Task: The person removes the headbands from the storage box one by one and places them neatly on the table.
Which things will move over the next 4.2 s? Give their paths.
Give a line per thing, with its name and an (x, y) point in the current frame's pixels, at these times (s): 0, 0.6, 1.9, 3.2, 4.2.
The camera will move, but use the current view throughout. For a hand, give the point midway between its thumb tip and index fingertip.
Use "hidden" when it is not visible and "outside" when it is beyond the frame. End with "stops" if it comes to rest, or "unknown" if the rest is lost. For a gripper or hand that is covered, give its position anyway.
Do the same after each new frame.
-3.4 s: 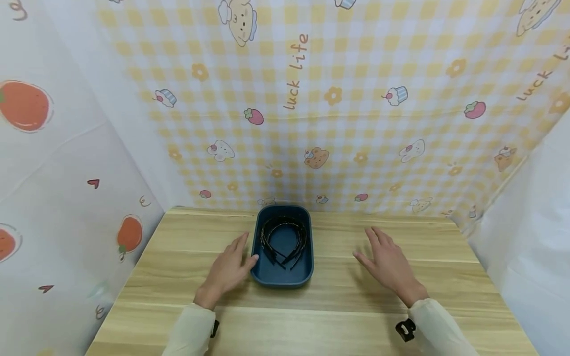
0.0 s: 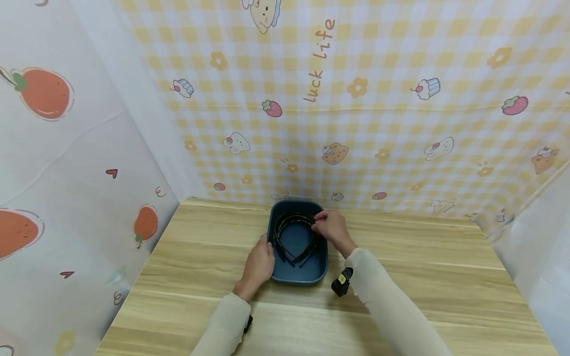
thin black headband: (299, 232) (304, 226) (344, 223) (348, 237) (346, 238)
right hand: (311, 224) (321, 222) (360, 223) (364, 239) (356, 226)

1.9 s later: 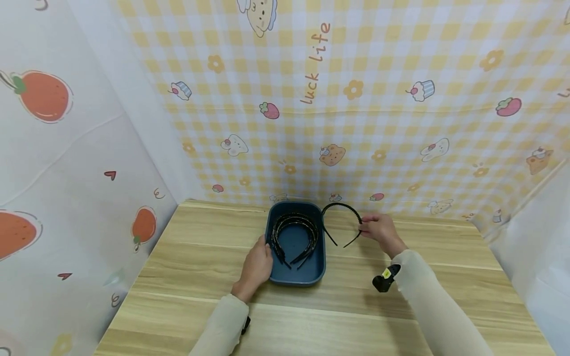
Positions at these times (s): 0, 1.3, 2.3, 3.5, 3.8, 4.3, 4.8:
thin black headband: (342, 223) (346, 238) stops
right hand: (358, 224) (362, 240) (354, 227) (319, 220) (314, 220) (300, 224) (296, 228)

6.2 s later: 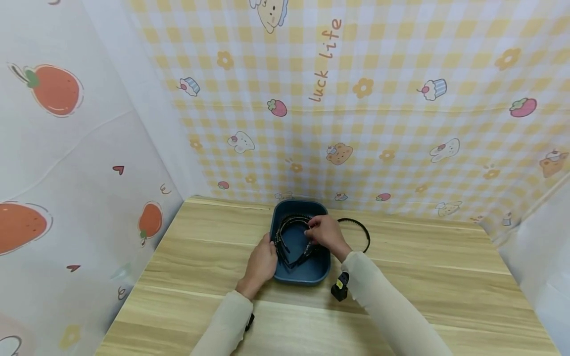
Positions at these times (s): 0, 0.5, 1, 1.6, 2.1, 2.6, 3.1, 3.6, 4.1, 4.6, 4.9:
thin black patterned headband: (295, 235) (300, 236) (311, 226) (354, 227) (377, 231) (386, 233) (391, 234) (394, 239) stops
right hand: (303, 231) (313, 228) (329, 218) (368, 220) (390, 224) (400, 225) (405, 227) (409, 234) stops

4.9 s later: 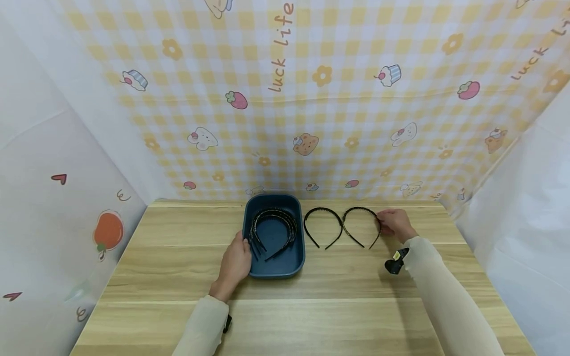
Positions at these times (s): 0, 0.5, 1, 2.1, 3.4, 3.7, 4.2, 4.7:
right hand: (376, 217) (374, 208) (332, 201) (277, 211) (272, 220) (273, 224) (276, 227) (290, 219)

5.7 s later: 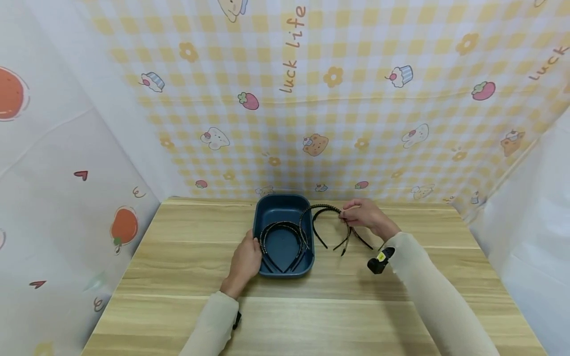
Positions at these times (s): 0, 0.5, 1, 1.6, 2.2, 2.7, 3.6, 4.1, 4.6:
black and gold braided headband: (324, 227) (348, 224) (369, 223) (390, 224) (410, 228) (417, 232) stops
right hand: (340, 212) (364, 210) (385, 211) (404, 214) (423, 218) (432, 222) (432, 220) (431, 218) (407, 199)

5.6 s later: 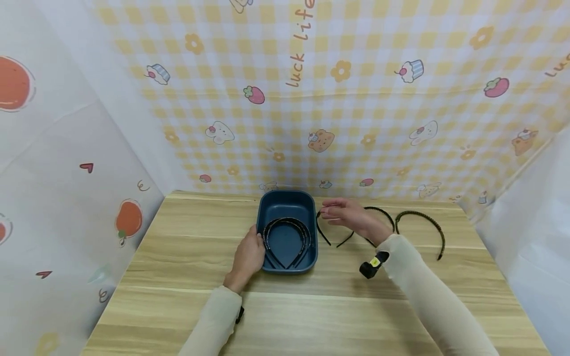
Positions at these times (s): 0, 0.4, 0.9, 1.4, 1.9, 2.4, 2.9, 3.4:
slim dark headband: hidden hidden hidden hidden (284, 243) (283, 242) (284, 242) (288, 231)
right hand: (323, 207) (306, 207) (292, 210) (286, 213) (286, 219) (288, 226) (291, 229) (299, 221)

